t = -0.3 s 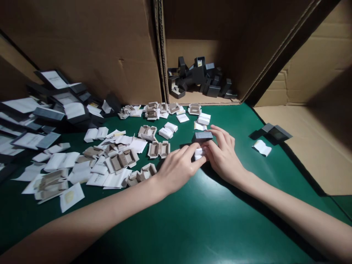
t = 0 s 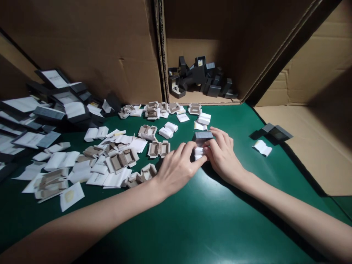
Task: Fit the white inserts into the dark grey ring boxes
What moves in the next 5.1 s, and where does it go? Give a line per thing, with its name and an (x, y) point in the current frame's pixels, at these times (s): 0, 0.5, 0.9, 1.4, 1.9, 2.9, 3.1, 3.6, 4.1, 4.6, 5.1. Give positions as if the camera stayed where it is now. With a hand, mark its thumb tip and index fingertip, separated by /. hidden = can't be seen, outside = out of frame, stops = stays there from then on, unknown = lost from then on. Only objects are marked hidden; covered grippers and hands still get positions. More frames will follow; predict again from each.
dark grey ring box: (203, 142) (203, 141) (203, 141) (204, 141) (204, 141) (199, 143) (199, 143) (200, 143) (200, 136) stops
white ring cushion insert: (199, 153) (199, 152) (199, 152) (203, 154) (201, 153) (192, 155) (192, 155) (194, 155) (194, 153) (193, 150) (192, 148)
left hand: (198, 159)/(206, 155) (194, 158)/(206, 156) (193, 159)/(203, 154) (200, 160)/(202, 153) (198, 160)/(205, 153) (190, 147)/(191, 145) (189, 146)/(192, 147) (190, 149)/(195, 146) (196, 159)/(198, 149) (194, 154)/(196, 149) (192, 155)/(196, 150)
right hand: (207, 148)/(204, 148) (206, 148)/(203, 148) (207, 148)/(204, 148) (206, 147)/(205, 146) (206, 147)/(208, 149) (205, 151)/(203, 151) (205, 151)/(203, 152) (206, 151)/(203, 150) (204, 157)/(194, 152) (205, 153)/(195, 150) (205, 152)/(197, 148)

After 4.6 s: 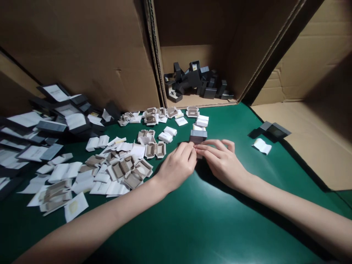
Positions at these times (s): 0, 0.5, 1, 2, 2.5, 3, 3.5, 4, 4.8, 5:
dark grey ring box: (198, 138) (197, 138) (196, 138) (198, 139) (200, 141) (200, 146) (203, 150) (188, 145) (186, 140) (186, 141)
white ring cushion insert: (193, 153) (192, 151) (193, 149) (199, 148) (202, 151) (203, 158) (203, 162) (192, 149) (187, 145) (188, 145)
flat white lid insert: (181, 121) (181, 121) (181, 121) (181, 121) (181, 121) (181, 121) (184, 131) (189, 117) (188, 120) (191, 118)
left hand: (195, 157)/(197, 152) (193, 158)/(197, 152) (190, 157)/(196, 150) (192, 164)/(198, 153) (196, 169)/(203, 153) (197, 171)/(203, 160) (198, 173)/(203, 166) (183, 158)/(194, 147) (176, 152)/(187, 145) (176, 152)/(188, 145)
right hand: (206, 155)/(196, 152) (205, 154)/(197, 151) (204, 151)/(197, 148) (207, 154)/(197, 150) (212, 153)/(204, 158) (197, 120)/(190, 121) (184, 126)/(180, 124) (190, 120)/(188, 116) (190, 120)/(187, 116) (191, 118)/(190, 109)

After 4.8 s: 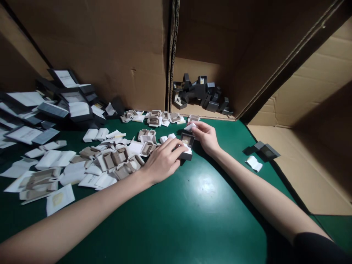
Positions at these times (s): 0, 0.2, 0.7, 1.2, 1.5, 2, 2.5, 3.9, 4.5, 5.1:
dark grey ring box: (186, 146) (187, 147) (187, 150) (190, 150) (189, 149) (189, 150) (192, 155) (193, 154) (193, 155) (191, 160)
white ring cushion insert: (187, 151) (188, 151) (189, 152) (191, 153) (189, 153) (191, 153) (193, 157) (194, 158) (195, 158) (191, 165)
flat white lid insert: (190, 128) (194, 127) (192, 133) (190, 140) (190, 142) (188, 141) (190, 146) (191, 144) (191, 143) hidden
left hand: (175, 156)/(187, 151) (175, 156)/(188, 151) (177, 155)/(189, 151) (177, 157)/(191, 152) (177, 155)/(189, 152) (178, 157)/(191, 152) (181, 159)/(194, 156) (183, 162)/(195, 157) (183, 162)/(196, 157) (188, 161)/(194, 151)
right hand: (193, 128)/(190, 123) (195, 126)/(195, 118) (188, 141)/(185, 139) (188, 142)/(190, 134) (192, 145)/(195, 136) (190, 144)/(191, 136) (191, 141)/(190, 137) (188, 147)/(186, 139) (188, 147)/(186, 139) (187, 151)/(186, 142)

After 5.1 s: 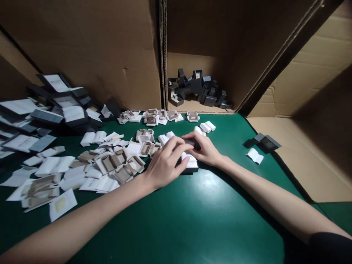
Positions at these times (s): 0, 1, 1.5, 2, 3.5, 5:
dark grey ring box: (190, 157) (64, 92) outside (18, 104) hidden hidden
white ring cushion insert: (191, 162) (72, 102) (12, 101) (17, 108) hidden hidden
flat white lid insert: hidden (63, 80) outside hidden hidden hidden
dark grey ring box: (176, 99) (176, 99) (176, 99) (176, 99) (174, 103) (189, 139)
left hand: (187, 158)/(192, 148) (47, 80)/(47, 64) outside (3, 90)/outside (103, 152)/(117, 135) unknown
right hand: (186, 148)/(184, 140) (183, 158)/(178, 156) (183, 159)/(179, 160) (182, 160)/(179, 161) (179, 112)/(174, 103) (188, 159)/(180, 156)

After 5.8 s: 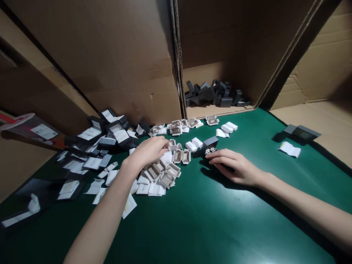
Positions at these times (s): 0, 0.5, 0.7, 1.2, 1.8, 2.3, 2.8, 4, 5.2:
dark grey ring box: (210, 148) (212, 152) (212, 151) (216, 147) (216, 147) (217, 148) (216, 148) (215, 155) (215, 154)
white ring cushion insert: (172, 144) (176, 144) (178, 150) (211, 153) (215, 163) (213, 163) (219, 157) (212, 155) (211, 157)
left hand: (167, 149)/(169, 149) (174, 143)/(177, 146) (177, 141)/(182, 147) (203, 153)/(205, 153) (210, 166)/(210, 169) (208, 162)/(210, 163) (202, 160)/(210, 157) (213, 169)/(217, 166) (213, 170)/(218, 168)
right hand: (219, 168)/(210, 166) (221, 165)/(212, 166) (224, 163)/(215, 166) (223, 161)/(218, 162) (224, 159)/(223, 153) (217, 172)/(214, 168) (229, 154)/(222, 156) (222, 157)/(217, 157) (218, 165)/(216, 165)

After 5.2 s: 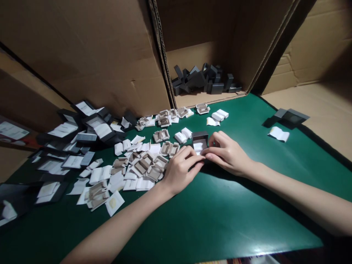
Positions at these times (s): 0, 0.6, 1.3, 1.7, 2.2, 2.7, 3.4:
right hand: (206, 156)/(205, 156) (204, 162)/(204, 157) (205, 162)/(204, 157) (204, 163)/(202, 157) (204, 164)/(200, 157) (204, 163)/(198, 157) (203, 162)/(197, 160)

